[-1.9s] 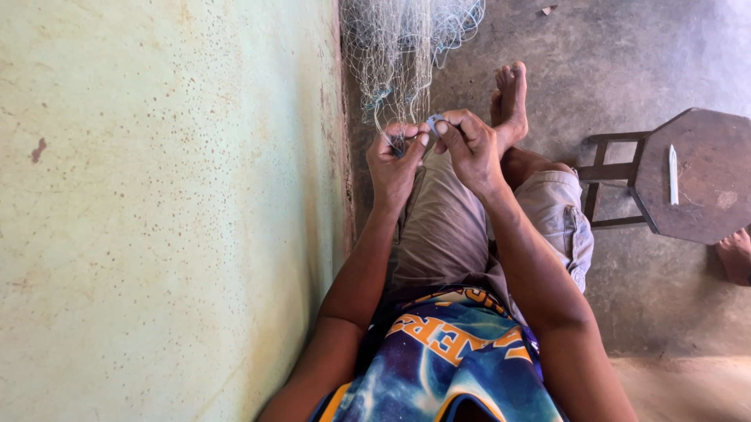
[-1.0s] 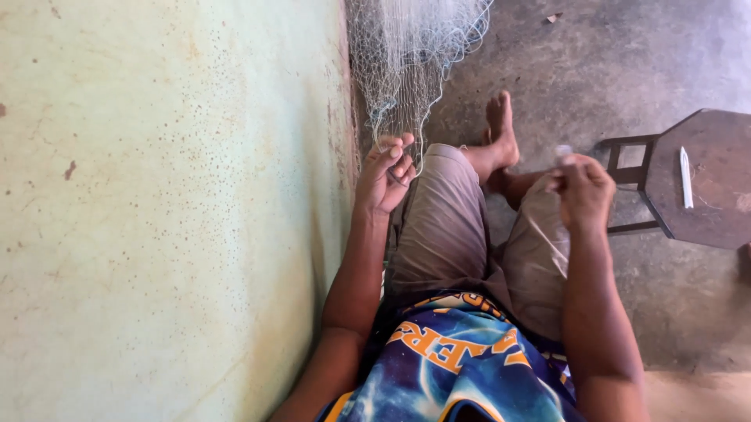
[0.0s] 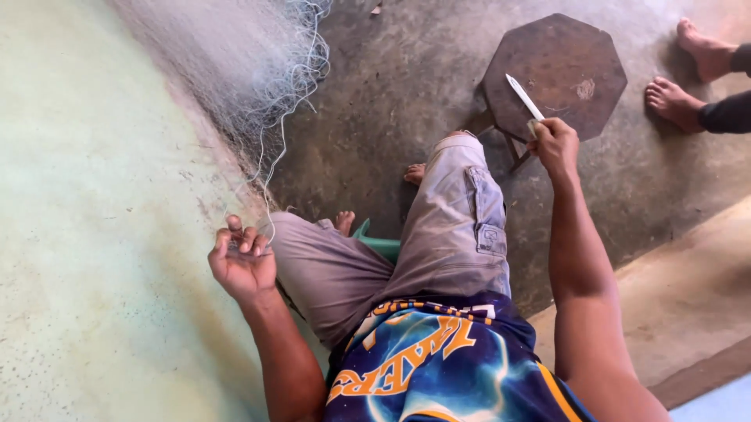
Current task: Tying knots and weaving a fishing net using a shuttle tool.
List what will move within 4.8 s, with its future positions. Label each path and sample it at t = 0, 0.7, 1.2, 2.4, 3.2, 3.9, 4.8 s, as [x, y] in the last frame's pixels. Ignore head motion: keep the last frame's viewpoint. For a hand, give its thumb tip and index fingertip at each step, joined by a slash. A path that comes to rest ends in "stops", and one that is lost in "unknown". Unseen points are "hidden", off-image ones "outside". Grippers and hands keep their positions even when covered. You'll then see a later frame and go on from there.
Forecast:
white netting shuttle: [524, 98] [516, 84] hidden [303, 212] [339, 225] [299, 218] [220, 230]
small razor blade: [534, 128] [517, 115] stops
white fishing net with blue edge cord: [241, 76] [250, 99] [232, 112] [186, 142] [212, 153] [153, 167] [135, 172]
left hand: [221, 243]/[226, 252] [235, 236]/[237, 242] [233, 242]/[234, 241] [235, 244]/[234, 245] [238, 227]/[237, 226] [201, 246]/[202, 240] [194, 251]/[196, 247]
right hand: [538, 124]/[536, 123] [525, 78]/[523, 81] [599, 6]/[589, 4] [282, 189]/[271, 194] [323, 203]/[320, 206] [289, 212]/[286, 214] [218, 235]/[225, 231]

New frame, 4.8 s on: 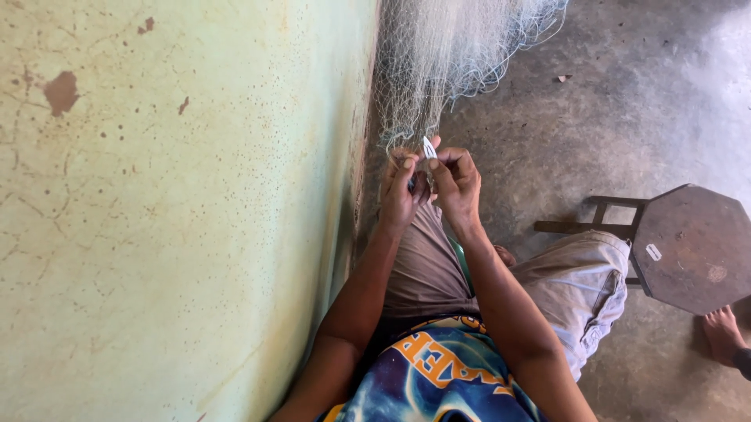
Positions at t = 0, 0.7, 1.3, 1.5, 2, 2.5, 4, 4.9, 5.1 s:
white netting shuttle: [432, 157] [462, 119] [462, 157] [442, 165] [475, 170] [465, 174] [523, 192] [438, 179] [468, 154]
white fishing net with blue edge cord: [446, 59] [451, 54] [445, 67] [441, 65] [434, 67] [436, 68] [434, 71] [441, 70] [441, 66]
left hand: [409, 157]/[414, 156] [419, 161]/[423, 161] [417, 160]/[422, 163] [420, 163]/[429, 162] [427, 167]/[424, 157] [435, 165]/[432, 160] [416, 162]/[418, 161] stops
right hand: [432, 161]/[438, 161] [457, 118]/[452, 116] [428, 168]/[430, 147] [416, 169]/[411, 151] [445, 170]/[444, 166] [439, 174]/[439, 174] [546, 179]/[527, 156] [441, 168]/[436, 171] [465, 151]/[468, 143]

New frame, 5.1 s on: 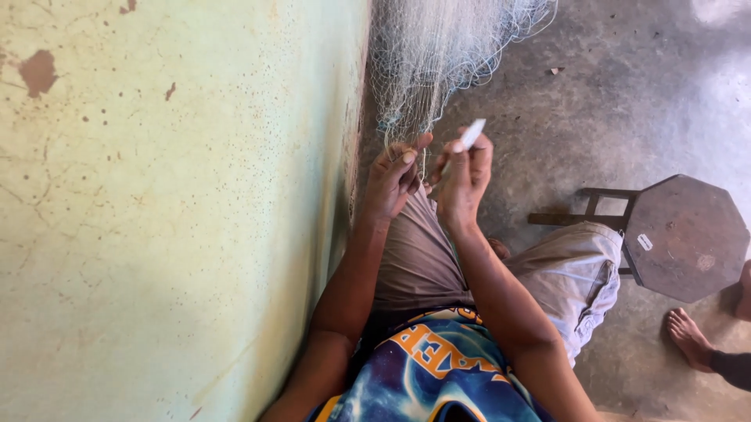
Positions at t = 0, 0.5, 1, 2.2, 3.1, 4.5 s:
white netting shuttle: [462, 145] [518, 175] [550, 199] [501, 242] [547, 230] [512, 157]
white fishing net with blue edge cord: [434, 56] [426, 56] [425, 56] [453, 57] [494, 51] [521, 51]
left hand: [412, 153]/[410, 154] [393, 144]/[394, 146] [384, 142]/[388, 137] [430, 164]/[424, 164] [455, 156]/[422, 175] [506, 158]/[497, 163]
right hand: [459, 143]/[462, 134] [540, 177]/[529, 163] [573, 196]/[559, 184] [485, 248]/[481, 242] [542, 238]/[533, 231] [516, 163]/[523, 160]

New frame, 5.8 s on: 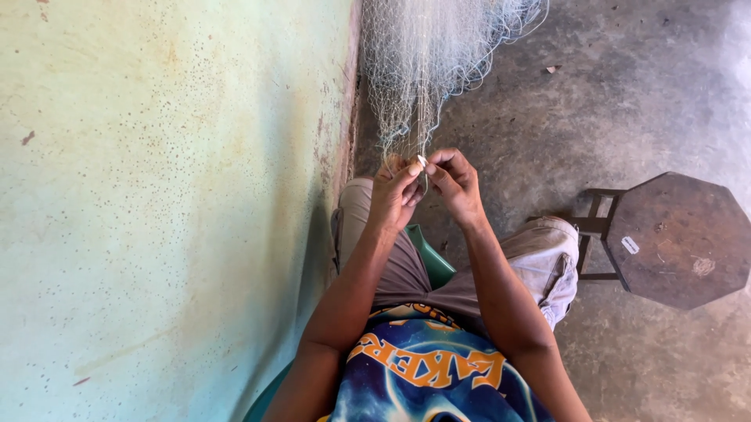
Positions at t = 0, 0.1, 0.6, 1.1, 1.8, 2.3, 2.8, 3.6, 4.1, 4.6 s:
white netting shuttle: [425, 163] [424, 164] [414, 162] [415, 153] [490, 186] [418, 182] [414, 160] [400, 164] [485, 191] [434, 232]
white fishing net with blue edge cord: [426, 61] [427, 60] [423, 59] [424, 55] [414, 65] [413, 74] [414, 72] [416, 69] [415, 70] [414, 76]
left hand: [420, 166]/[406, 175] [420, 166]/[405, 177] [413, 160]/[393, 172] [414, 160]/[393, 176] [403, 163]/[379, 175] [405, 165]/[381, 171] [411, 166]/[387, 171] [415, 170]/[393, 177] [409, 163]/[386, 175] [408, 173]/[387, 178]
right hand: [428, 165]/[430, 165] [427, 166]/[430, 164] [421, 162]/[423, 157] [417, 149]/[416, 141] [520, 181]/[508, 173] [441, 187]/[436, 180] [434, 160]/[426, 156] [417, 158]/[418, 156] [515, 193]/[498, 179] [416, 245]/[410, 240]

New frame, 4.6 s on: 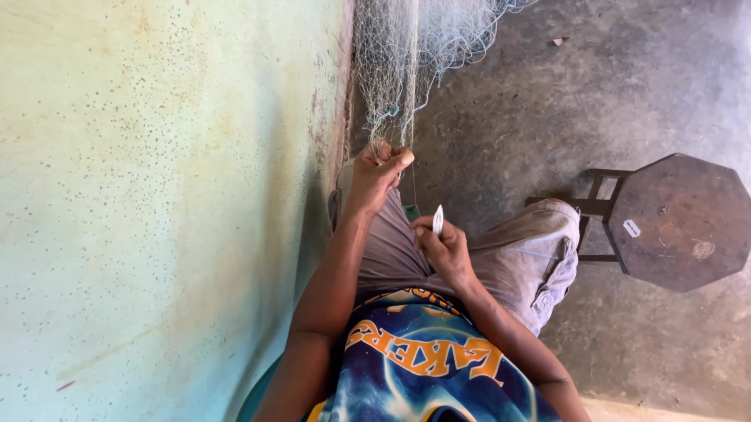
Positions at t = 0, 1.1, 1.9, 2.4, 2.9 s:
white netting shuttle: [438, 223] [498, 215] [506, 198] [497, 230] [447, 163]
white fishing net with blue edge cord: [417, 49] [423, 40] [436, 36] [507, 45] [494, 56]
left hand: [409, 156]/[387, 161] [399, 134]/[406, 128] [412, 141]/[403, 124] [423, 150]/[411, 127] [403, 143]/[384, 129]
right hand: [416, 231]/[410, 226] [462, 219]/[456, 219] [475, 193]/[463, 187] [468, 191]/[453, 184] [615, 236]/[652, 228]

